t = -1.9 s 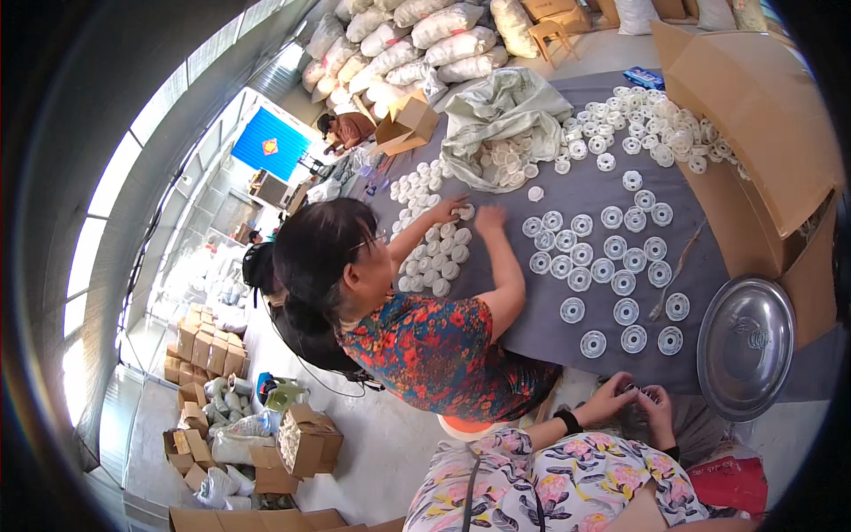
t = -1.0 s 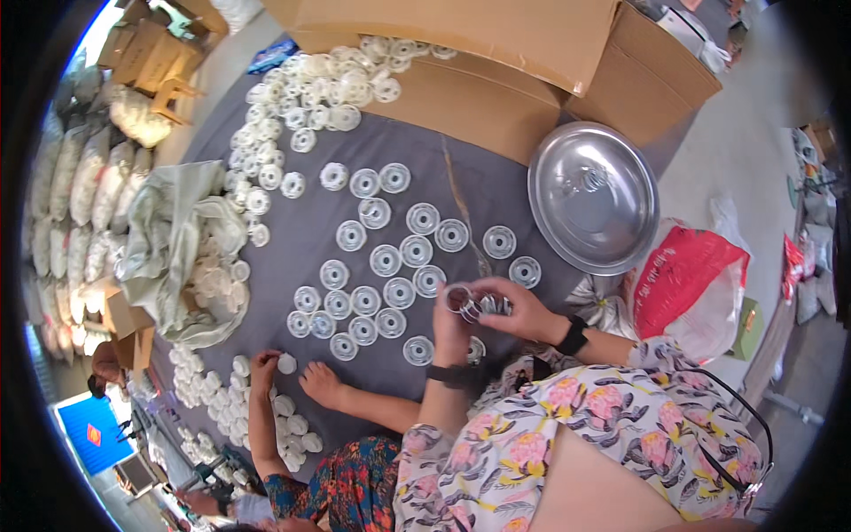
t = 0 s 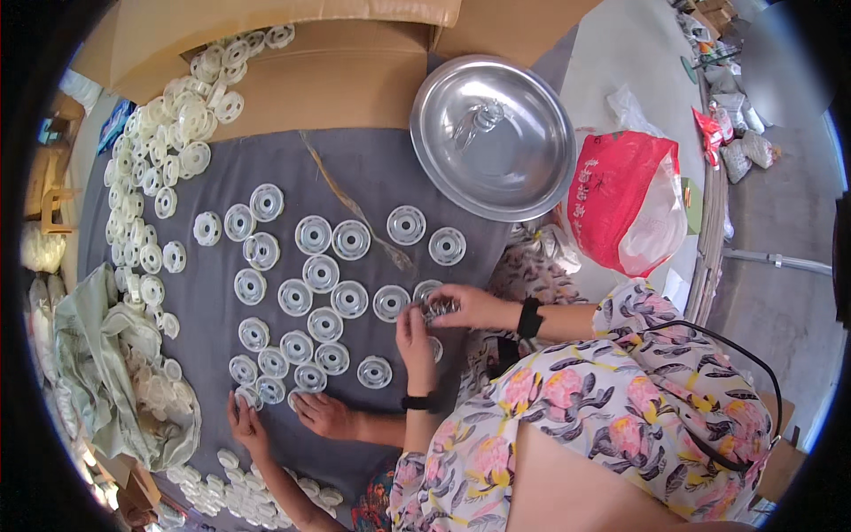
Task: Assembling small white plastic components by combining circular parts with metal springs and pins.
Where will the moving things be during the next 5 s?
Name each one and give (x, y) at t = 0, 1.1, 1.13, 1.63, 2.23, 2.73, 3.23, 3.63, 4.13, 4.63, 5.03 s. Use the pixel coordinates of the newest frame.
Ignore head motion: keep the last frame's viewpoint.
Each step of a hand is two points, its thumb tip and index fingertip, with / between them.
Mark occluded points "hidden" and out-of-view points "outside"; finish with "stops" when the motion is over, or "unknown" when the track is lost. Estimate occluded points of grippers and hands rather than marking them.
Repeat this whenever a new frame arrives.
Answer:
bunch of metal springs: (437, 307) (426, 318) (428, 318) (414, 312) (422, 316) (438, 314) (396, 294) (387, 285) (400, 252) (401, 279) (397, 276)
white plastic disc: (270, 390) (270, 390) (270, 390) (270, 390) (270, 390) (268, 390) (353, 352) (396, 313) (402, 291) (402, 298) (406, 309)
left hand: (359, 345)/(363, 336) (386, 297)/(409, 298) (385, 295)/(408, 294) (398, 303)/(382, 297) (311, 359)/(284, 364) (273, 376)/(249, 377) (351, 345)/(329, 336) (387, 310)/(368, 295) (366, 305)/(357, 291) (391, 312)/(372, 294) (375, 307)/(379, 295)
right hand: (440, 323)/(434, 302) (431, 330)/(413, 312) (433, 335)/(414, 318) (417, 293)/(406, 284) (418, 314)/(419, 310) (421, 293)/(420, 298) (399, 282)/(393, 284) (394, 309)/(382, 289) (398, 270)/(397, 238) (403, 296)/(398, 293) (407, 300)/(410, 293)

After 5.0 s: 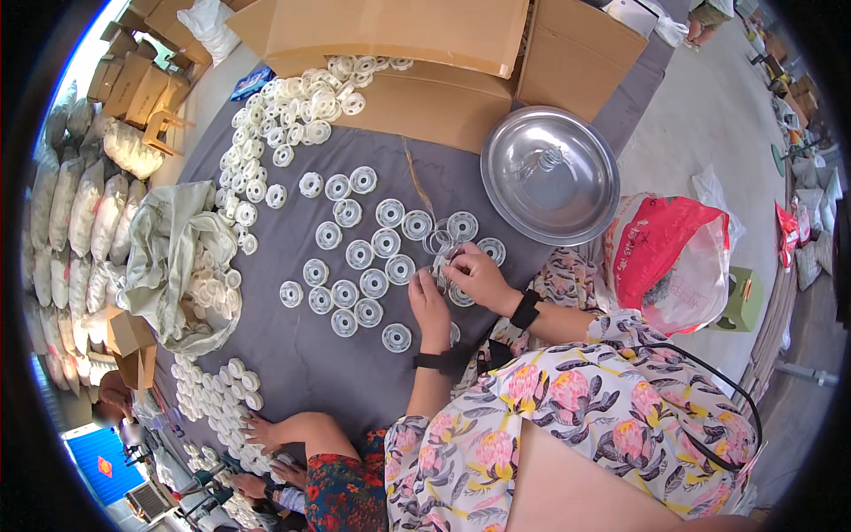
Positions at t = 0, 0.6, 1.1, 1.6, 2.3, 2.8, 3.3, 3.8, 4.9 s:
bunch of metal springs: (443, 246) (525, 179) (552, 174) (552, 174) (552, 174) (546, 185) (526, 223) (499, 233) (541, 173)
white plastic disc: (441, 271) (431, 284) (458, 269) (458, 284) (465, 292) stops
left hand: (420, 272)/(427, 268) (413, 281)/(423, 282) (460, 280)/(449, 262) (456, 281)/(453, 274) (470, 275)/(457, 256) (459, 296)/(452, 285) (485, 267)/(472, 246) (461, 231)/(473, 228) (449, 285)/(451, 282)
right hand: (446, 271)/(451, 269) (528, 192)/(528, 174) (472, 260)/(462, 266) (465, 264)/(464, 275) (515, 222)/(507, 223) (552, 194)/(565, 177) (534, 212)/(522, 212) (518, 234)/(508, 231) (469, 246)/(470, 247)

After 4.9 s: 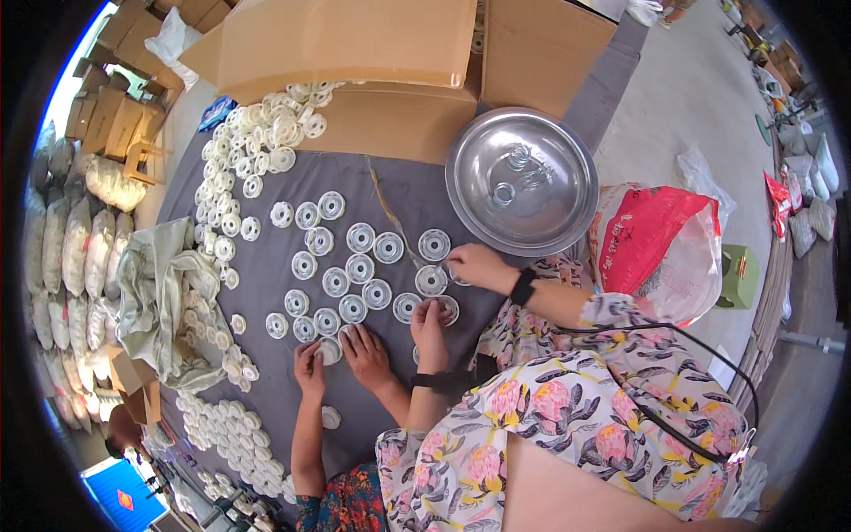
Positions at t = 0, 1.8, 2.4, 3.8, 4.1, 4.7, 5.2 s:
handful of white plastic discs: (226, 259) (226, 259) (226, 259) (247, 257) (272, 278) (291, 288) (281, 274)
left hand: (433, 302)/(435, 298) (418, 320)/(397, 309) (299, 292)/(294, 291) (231, 242)/(222, 239) (248, 249)/(239, 239) (233, 287)/(227, 283) (295, 281)/(271, 271)
right hand: (448, 262)/(450, 261) (440, 320)/(438, 327) (509, 209)/(520, 183) (377, 160)/(386, 185) (376, 159)/(386, 185) (377, 157)/(387, 185) (361, 188)/(364, 203)

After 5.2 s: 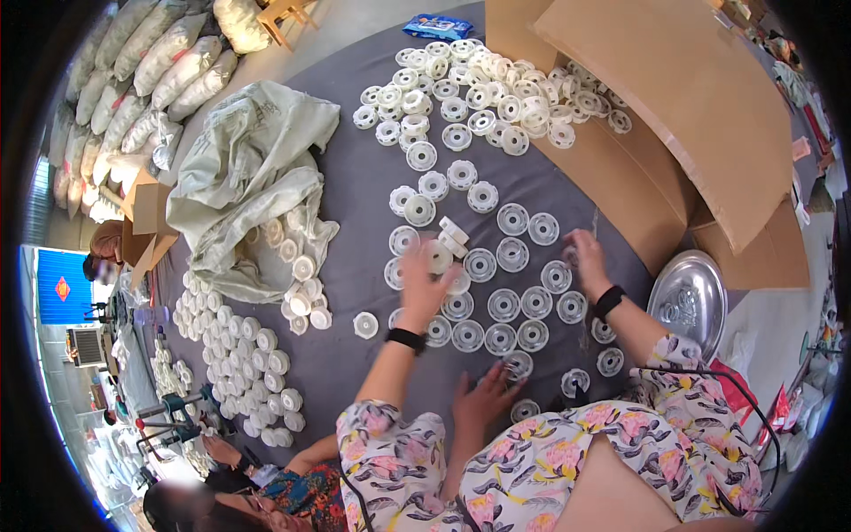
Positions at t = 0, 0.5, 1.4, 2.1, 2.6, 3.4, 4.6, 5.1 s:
bunch of metal springs: (683, 311) (683, 311) (671, 311) (646, 378) (649, 376) (667, 339) (635, 350) (630, 361)
white plastic disc: (396, 273) (400, 274) (402, 278) (402, 278) (402, 278) (402, 278) (407, 244) (522, 378)
left hand: (458, 271)/(435, 240) (412, 276)/(394, 264) (408, 317)/(394, 301) (638, 380)/(641, 358) (627, 385)/(626, 367) (579, 369)/(590, 377) (406, 263)/(398, 225) (508, 392)/(516, 353)
right hand: (578, 230)/(565, 241) (620, 290)/(610, 285) (661, 317)/(674, 300) (651, 360)/(638, 358) (657, 350)/(653, 356) (666, 319)/(663, 320) (637, 338)/(634, 340) (631, 347)/(627, 348)

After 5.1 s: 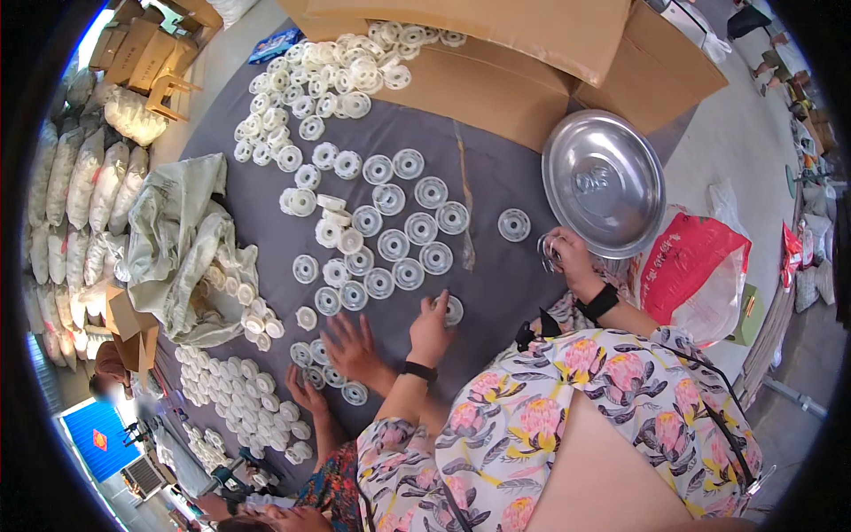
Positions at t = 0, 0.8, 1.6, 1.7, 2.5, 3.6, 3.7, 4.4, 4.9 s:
bunch of metal springs: (549, 253) (551, 256) (540, 253) (540, 254) (509, 286) (505, 283) (506, 282) (496, 275) (506, 274)
white plastic disc: (350, 241) (350, 241) (331, 235) (332, 236) (488, 288) hidden hidden (494, 293) (494, 293)
left hand: (453, 328)/(442, 290) (437, 306)/(435, 298) (342, 236)/(313, 222) (343, 238)/(315, 225) (517, 295)/(518, 278) (510, 297)/(501, 272) (505, 290)/(497, 269) (502, 290)/(488, 265) (507, 275)/(502, 264)
right hand: (551, 238)/(548, 241) (550, 242)/(547, 245) (539, 238)/(536, 241) (537, 237)/(534, 240) (505, 282)/(502, 287) (510, 256)/(504, 259) (508, 255)/(502, 259) (515, 258)/(505, 263) (521, 258)/(519, 260)

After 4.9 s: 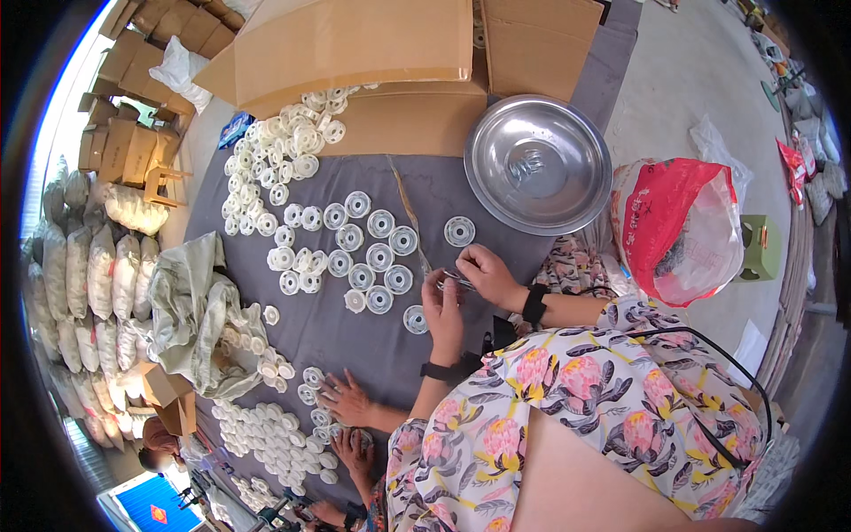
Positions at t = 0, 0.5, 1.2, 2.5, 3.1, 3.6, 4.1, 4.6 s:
bunch of metal springs: (452, 281) (439, 282) (450, 285) (426, 299) (451, 296) (486, 236) (499, 264) (509, 260)
left hand: (452, 281)/(447, 272) (431, 285)/(426, 272) (424, 280)/(444, 276) (390, 295)/(412, 288) (428, 300)/(439, 296) (446, 306)/(429, 297) (434, 274)/(417, 263) (325, 227)/(313, 202)
right hand: (461, 262)/(465, 264) (444, 269)/(444, 266) (456, 267)/(462, 260) (456, 323)/(454, 314) (434, 273)/(435, 289) (475, 212)/(472, 227) (493, 244)/(487, 251) (501, 244)/(495, 251)

